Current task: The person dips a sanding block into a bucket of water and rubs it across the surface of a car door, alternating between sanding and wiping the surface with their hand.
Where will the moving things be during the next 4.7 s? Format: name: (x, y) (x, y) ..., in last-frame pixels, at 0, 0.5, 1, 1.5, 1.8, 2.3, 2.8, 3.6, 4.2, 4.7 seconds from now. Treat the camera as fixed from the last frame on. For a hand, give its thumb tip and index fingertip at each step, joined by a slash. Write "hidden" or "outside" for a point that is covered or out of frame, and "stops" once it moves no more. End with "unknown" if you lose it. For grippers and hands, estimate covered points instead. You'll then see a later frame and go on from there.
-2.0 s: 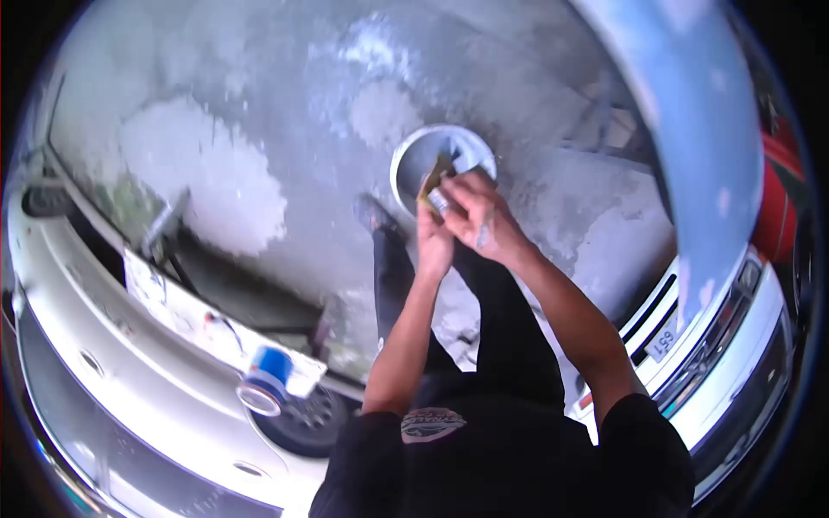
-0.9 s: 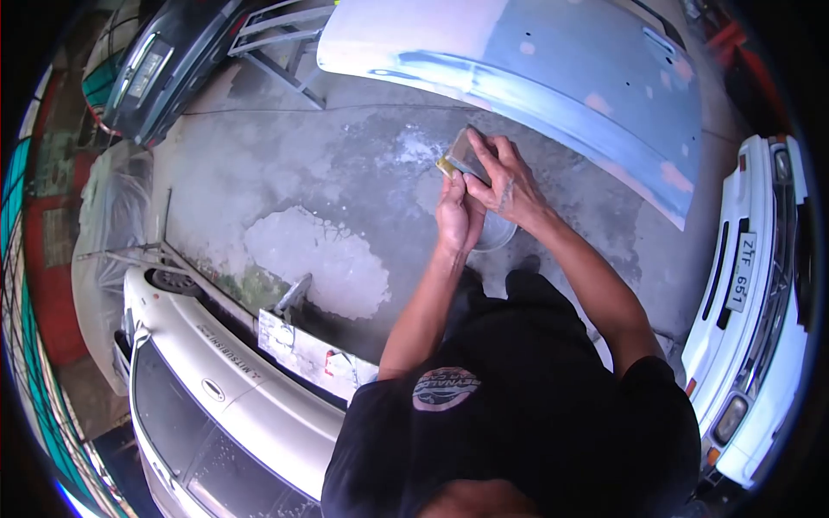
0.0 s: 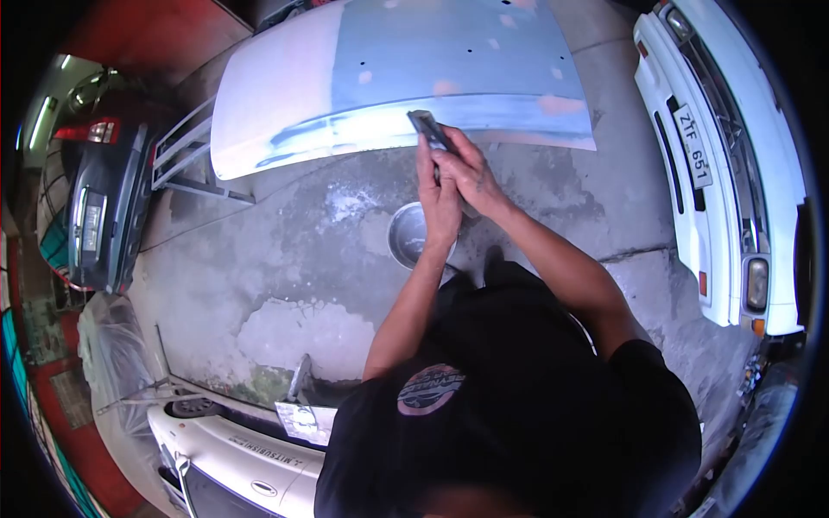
wooden sanding block with sandpaper: (435, 137) (466, 154) (602, 119) (605, 123) (538, 139) (546, 141) (578, 146) (574, 143) (618, 148) (610, 150)
left hand: (448, 162)/(422, 136) (486, 172)/(440, 139) (485, 146)/(458, 131) (461, 154)/(440, 135) (454, 163)/(445, 133) (444, 163)/(439, 133) (444, 166)/(440, 134) (442, 166)/(439, 133) (449, 165)/(441, 132) (449, 164)/(441, 130)
right hand: (435, 153)/(430, 129) (466, 156)/(459, 129) (591, 134)/(581, 113) (600, 134)/(584, 126) (533, 149)/(513, 139) (541, 156)/(520, 142) (572, 160)/(557, 147) (574, 157)/(556, 140) (607, 160)/(592, 147) (602, 161)/(589, 146)

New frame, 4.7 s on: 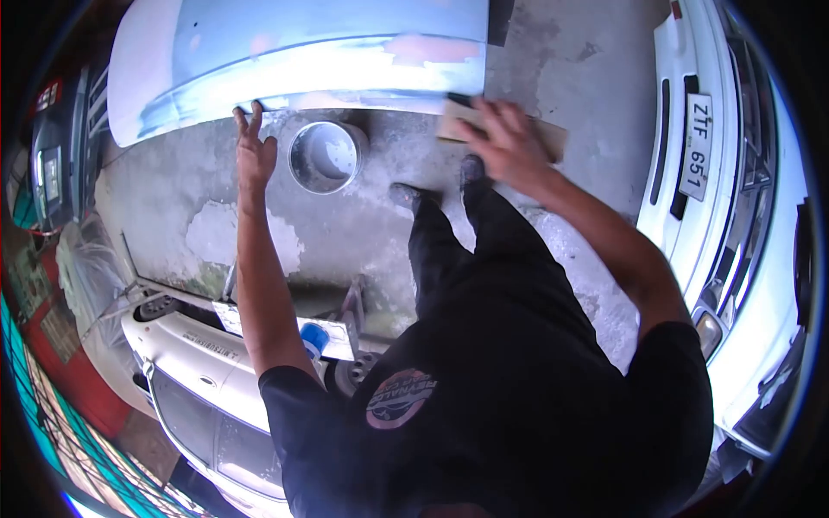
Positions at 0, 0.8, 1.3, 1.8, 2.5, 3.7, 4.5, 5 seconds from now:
wooden sanding block with sandpaper: (503, 128) (532, 130) (511, 123) (457, 113) (515, 128) (398, 107) (439, 112) (407, 105)
right hand: (486, 141)/(458, 120) (506, 140)/(477, 122) (494, 139)/(465, 118) (438, 129)/(405, 112) (495, 141)/(471, 122) (387, 133)/(350, 114) (430, 132)/(392, 115) (394, 127)/(362, 112)

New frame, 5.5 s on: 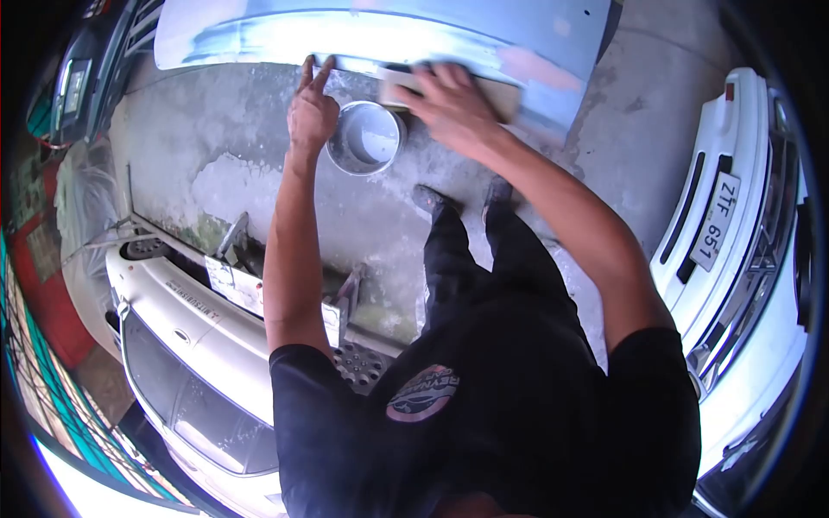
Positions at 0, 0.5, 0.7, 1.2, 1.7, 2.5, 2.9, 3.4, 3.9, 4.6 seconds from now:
wooden sanding block with sandpaper: (451, 93) (425, 89) (512, 123) (486, 110) (468, 105) (453, 98) (394, 81) (417, 84) (428, 88) (515, 126)
left hand: (319, 99)/(331, 56) (299, 101)/(310, 59) (305, 100)/(312, 58) (292, 97)/(299, 58) (289, 95)/(295, 58) (286, 93)/(296, 54) (286, 94)/(295, 57) (291, 90)/(297, 54) stops
right hand: (439, 115)/(410, 87) (404, 107)/(376, 83) (495, 137)/(475, 107) (476, 128)/(446, 96) (454, 118)/(424, 92) (436, 114)/(411, 86) (380, 100)/(346, 79) (397, 108)/(369, 83) (410, 112)/(380, 85) (489, 132)/(466, 104)

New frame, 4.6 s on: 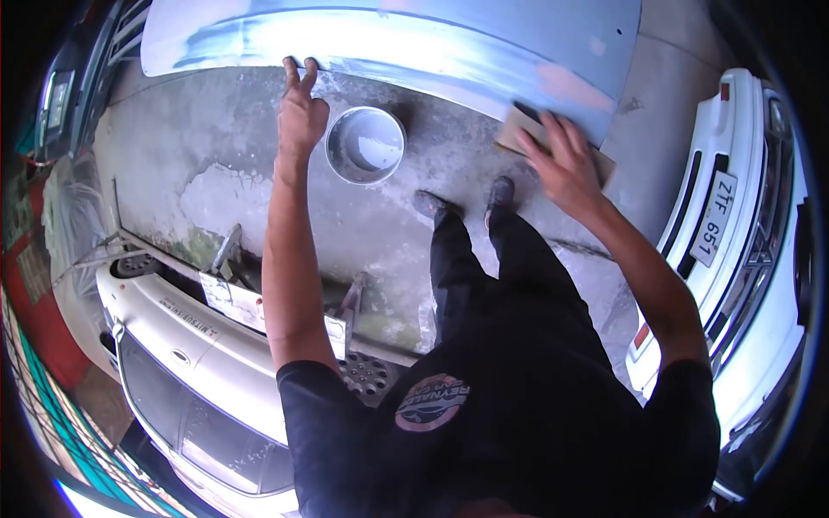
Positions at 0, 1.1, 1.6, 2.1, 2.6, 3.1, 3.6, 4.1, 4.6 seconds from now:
wooden sanding block with sandpaper: (556, 146) (506, 117) (510, 116) (536, 130) (505, 118) (493, 115) (506, 122) (572, 164) (570, 153)
right hand: (527, 150)/(508, 121) (482, 131)/(452, 98) (475, 132)/(460, 98) (513, 138)/(492, 108) (484, 130)/(454, 98) (472, 127)/(446, 94) (481, 137)/(456, 110) (551, 173)/(536, 147) (549, 164)/(531, 137)

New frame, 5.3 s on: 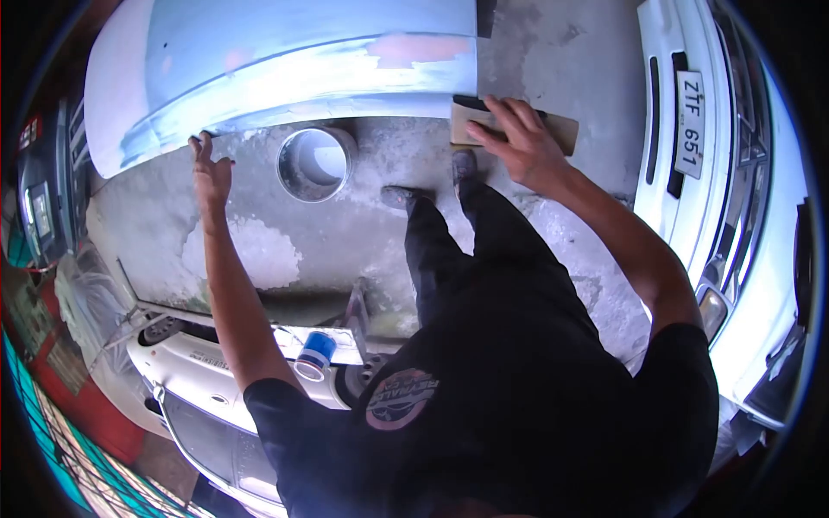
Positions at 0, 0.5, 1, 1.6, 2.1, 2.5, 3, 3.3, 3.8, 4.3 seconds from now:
wooden sanding block with sandpaper: (513, 127) (450, 116) (386, 113) (515, 122) (502, 124) (504, 123) (438, 115) (289, 120) (274, 121) (282, 122)
right hand: (497, 141)/(471, 123) (431, 133)/(398, 112) (379, 132)/(344, 115) (498, 137)/(475, 117) (486, 138)/(458, 117) (479, 141)/(454, 115) (433, 133)/(391, 111) (287, 144)/(257, 132) (269, 142)/(236, 136) (279, 143)/(243, 138)

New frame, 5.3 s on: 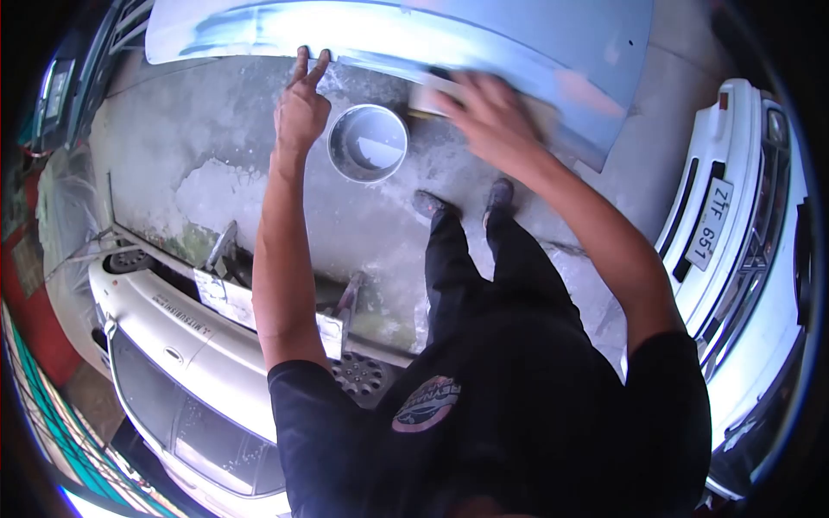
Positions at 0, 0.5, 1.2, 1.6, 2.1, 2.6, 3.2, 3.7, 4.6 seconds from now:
wooden sanding block with sandpaper: (486, 106) (535, 127) (601, 171) (628, 188) (633, 201) (622, 250) (618, 267) (619, 255) (488, 198)
left hand: (311, 98)/(328, 52) (320, 94)/(335, 49) (324, 93)/(330, 53) (326, 94)/(330, 55) (372, 41)/(321, 34) (598, 175)/(583, 126) (561, 154)/(546, 111) (615, 228)/(624, 186) (379, 179)/(371, 174)
right hand: (462, 119)/(438, 88) (514, 143)/(495, 111) (577, 173)/(567, 147) (610, 191)/(605, 166) (620, 206)/(620, 181) (617, 256)/(624, 239) (614, 266)/(621, 252) (615, 258)/(622, 243) (494, 221)/(480, 194)

